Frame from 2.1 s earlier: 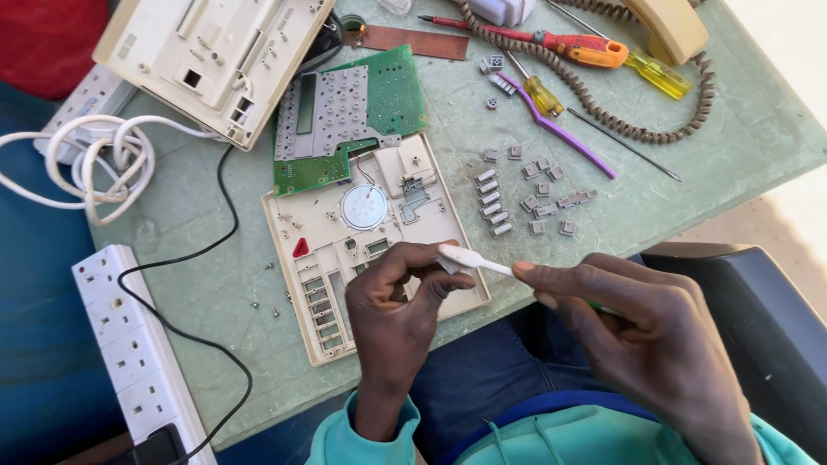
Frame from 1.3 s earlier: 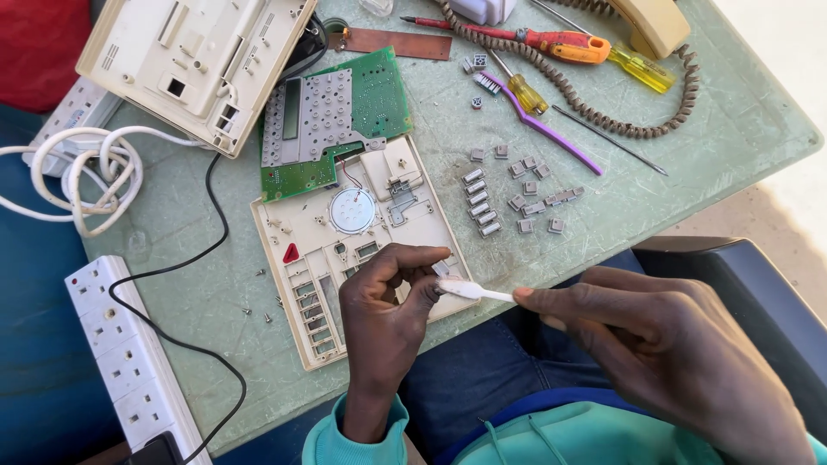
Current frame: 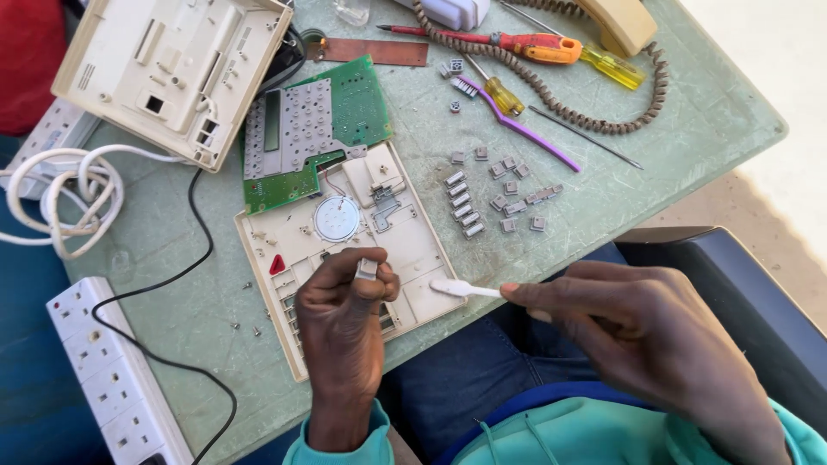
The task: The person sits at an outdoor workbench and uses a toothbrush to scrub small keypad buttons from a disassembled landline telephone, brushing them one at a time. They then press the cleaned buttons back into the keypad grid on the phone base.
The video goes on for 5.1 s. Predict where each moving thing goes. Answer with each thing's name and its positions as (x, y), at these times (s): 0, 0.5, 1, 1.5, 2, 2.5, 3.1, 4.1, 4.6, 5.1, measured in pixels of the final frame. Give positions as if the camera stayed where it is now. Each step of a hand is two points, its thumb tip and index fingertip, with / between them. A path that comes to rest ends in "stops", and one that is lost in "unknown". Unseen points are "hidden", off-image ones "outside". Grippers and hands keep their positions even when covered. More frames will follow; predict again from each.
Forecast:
white and green toothbrush: (488, 292) (535, 285) (518, 256) (499, 150) (428, 51) (494, 123) (495, 224) (477, 281) (482, 312) (519, 300)
grey keypad button: (367, 269) (449, 299) (500, 290) (501, 173) (489, 188) stops
grey keypad button: (445, 71) (445, 71) (445, 71) (445, 71) (455, 115) (469, 173) (453, 276) (431, 279) (410, 294) (419, 307)
left hand: (377, 279)/(380, 256) (457, 306)/(458, 308) (493, 319)/(510, 284) (487, 311)/(499, 286) (484, 306)/(492, 287) (443, 279)/(449, 250) (465, 289)/(459, 255) (433, 287)/(441, 262) (418, 301)/(419, 272) (419, 302)/(423, 272)
right hand: (550, 306)/(508, 298) (539, 340)/(528, 237) (500, 306)/(487, 276) (498, 190)/(495, 159) (445, 83)/(444, 45) (467, 192)/(461, 173) (458, 285)/(463, 276) (502, 296)/(494, 282) (513, 331)/(503, 312) (556, 305)/(543, 300)

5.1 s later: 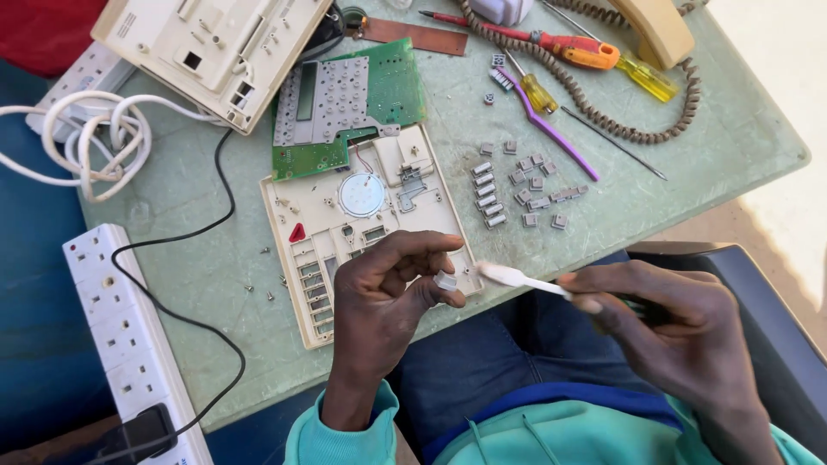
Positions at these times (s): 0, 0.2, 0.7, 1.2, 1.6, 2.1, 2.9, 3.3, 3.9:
white and green toothbrush: (543, 285) (494, 300) (505, 292) (554, 256) (506, 287) (478, 295) (540, 267) (543, 276) (531, 282)
grey keypad button: (446, 280) (448, 302) (434, 284) (387, 272) (442, 283) (419, 270) (388, 253) (424, 269) (432, 262)
left hand: (448, 275)/(453, 247) (480, 294)/(497, 264) (447, 284)/(442, 253) (400, 272)/(394, 258) (441, 285)/(445, 269) (462, 289)/(455, 281) (386, 268)/(376, 242) (414, 274)/(422, 261) (434, 270)/(436, 253)
right hand: (580, 293)/(566, 288) (526, 314)/(514, 297) (548, 310)/(526, 291) (579, 267)/(572, 254) (533, 297)/(524, 282) (510, 311)/(498, 286) (566, 279)/(561, 266) (564, 287)/(556, 268) (556, 297)/(547, 278)

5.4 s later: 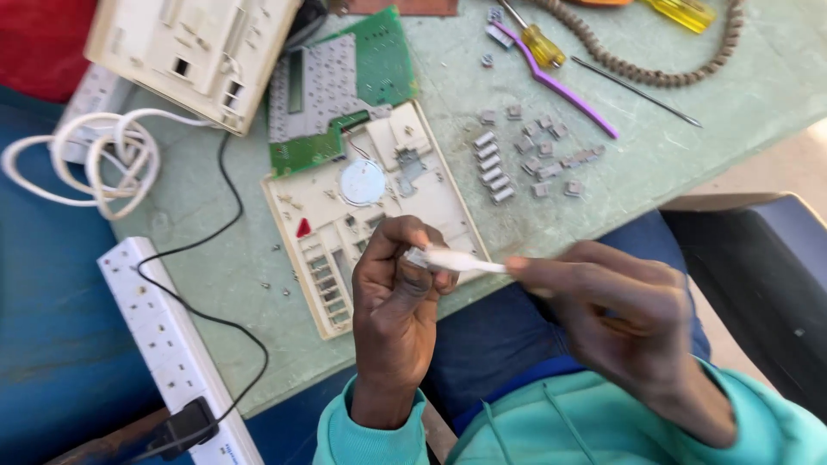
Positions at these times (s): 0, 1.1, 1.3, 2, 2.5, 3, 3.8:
white and green toothbrush: (491, 267) (493, 261) (496, 266) (451, 269) (456, 282) (472, 286) (492, 268)
grey keypad button: (416, 258) (419, 253) (420, 251) (386, 258) (359, 263) (369, 269) (408, 257)
left hand: (420, 261)/(428, 242) (420, 266)/(429, 239) (421, 268)/(432, 241) (434, 264)/(444, 259) (386, 275)/(369, 255) (393, 286)/(379, 259) (399, 260)/(401, 250)
right hand: (545, 268)/(510, 270) (529, 282)/(512, 261) (533, 286)/(517, 266) (485, 285)/(469, 269) (512, 292)/(478, 281) (527, 293)/(493, 284) (532, 280)/(510, 271)

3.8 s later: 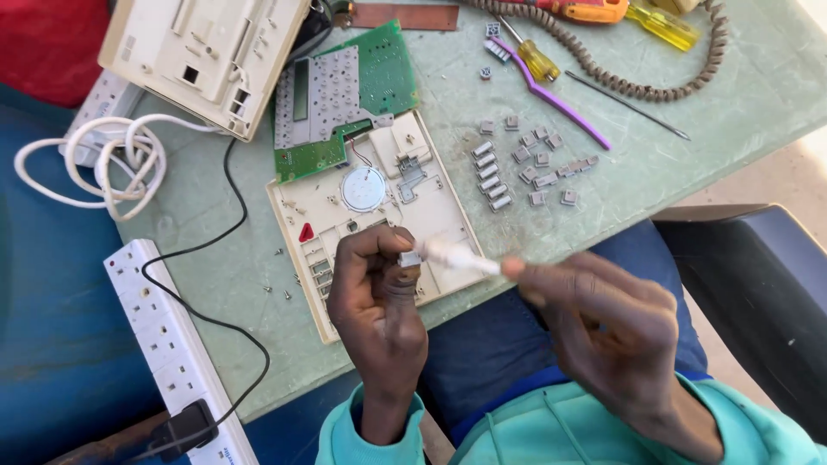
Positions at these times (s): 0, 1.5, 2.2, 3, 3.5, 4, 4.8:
white and green toothbrush: (491, 266) (502, 265) (513, 237) (710, 131) (723, 128) (700, 143) (497, 282)
grey keypad button: (410, 258) (428, 257) (456, 253) (498, 113) stops
grey keypad button: (492, 28) (492, 28) (492, 28) (492, 28) (491, 34) (489, 42) (452, 181)
purple toothbrush: (549, 97) (549, 97) (549, 97) (549, 97) (503, 116) (545, 108) (545, 108)
left hand: (402, 257)/(404, 248) (432, 261)/(420, 244) (455, 255)/(444, 254) (467, 113)/(486, 114) (491, 32)/(457, 17) (493, 53)/(486, 15) (486, 277)/(479, 265)
right hand: (529, 277)/(509, 268) (530, 277)/(518, 263) (553, 251)/(529, 238) (746, 156)/(724, 140) (756, 154)/(731, 134) (732, 168)/(708, 149) (537, 294)/(520, 287)

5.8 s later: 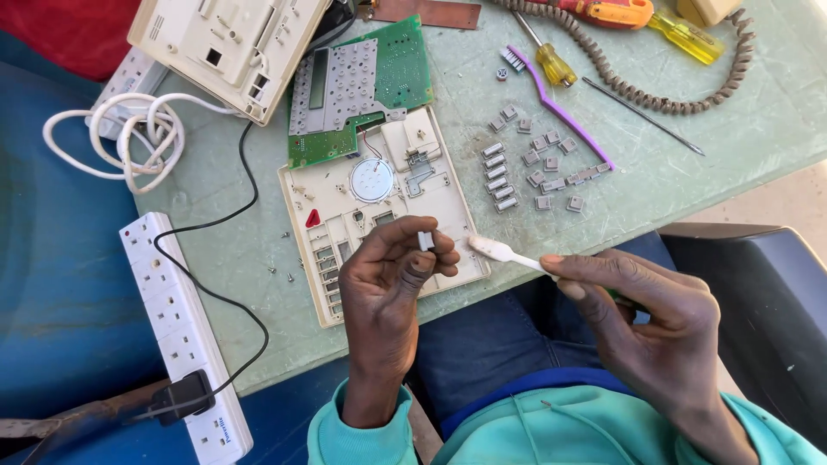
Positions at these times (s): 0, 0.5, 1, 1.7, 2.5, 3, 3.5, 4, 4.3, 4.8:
white and green toothbrush: (530, 262) (478, 256) (500, 258) (555, 262) (504, 266) (489, 278) (456, 279) (517, 275) (495, 280) (524, 264)
grey keypad button: (425, 240) (424, 235) (432, 244) (440, 251) (448, 252) (426, 263) (439, 261) (451, 259) (433, 267) (409, 265)
left hand: (428, 254)/(433, 224) (431, 243)/(423, 217) (423, 249)/(443, 229) (427, 252)/(457, 242) (447, 267)/(460, 236) (456, 277)/(455, 261) (461, 278)/(448, 265) (440, 277)/(446, 249) (441, 277)/(443, 254) (414, 276)/(410, 256)
right hand: (563, 282)/(550, 266) (514, 278)/(492, 254) (546, 267)/(516, 262) (593, 274)/(575, 263) (541, 287)/(521, 269) (522, 294)/(506, 278) (503, 289)/(478, 277) (549, 290)/(531, 273) (524, 292)/(509, 279) (568, 275)/(538, 270)

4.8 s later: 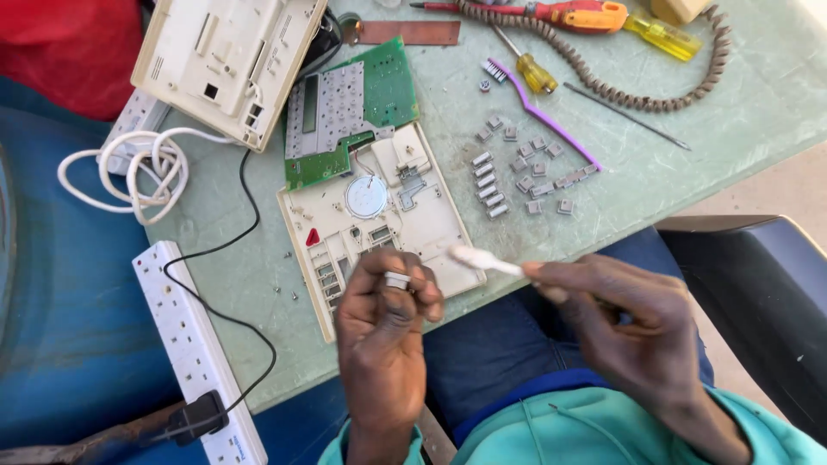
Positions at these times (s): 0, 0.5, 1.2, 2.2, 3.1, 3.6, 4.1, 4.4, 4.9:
white and green toothbrush: (514, 269) (490, 285) (512, 263) (481, 284) (499, 254) (749, 121) (744, 118) (739, 122) (632, 192)
grey keypad button: (397, 279) (393, 276) (374, 271) (416, 277) (447, 270) (455, 135) (464, 118) hidden hidden
red keypad button with grey underside: (485, 85) (485, 85) (485, 85) (485, 85) (485, 85) (485, 85) (485, 85) (478, 86) (430, 201)
left hand: (406, 288)/(402, 269) (393, 283)/(400, 265) (376, 279)/(380, 264) (428, 287)/(407, 289) (457, 278)/(447, 237) (450, 146)/(465, 124) (436, 121)/(466, 101) (473, 90)/(478, 72) (426, 208)/(423, 189)
right hand: (558, 278)/(528, 275) (534, 290)/(510, 286) (546, 275)/(529, 267) (514, 297)/(499, 282) (534, 272)/(519, 252) (776, 143)/(759, 129) (767, 142)/(758, 130) (762, 143)/(751, 132) (659, 208)/(646, 193)

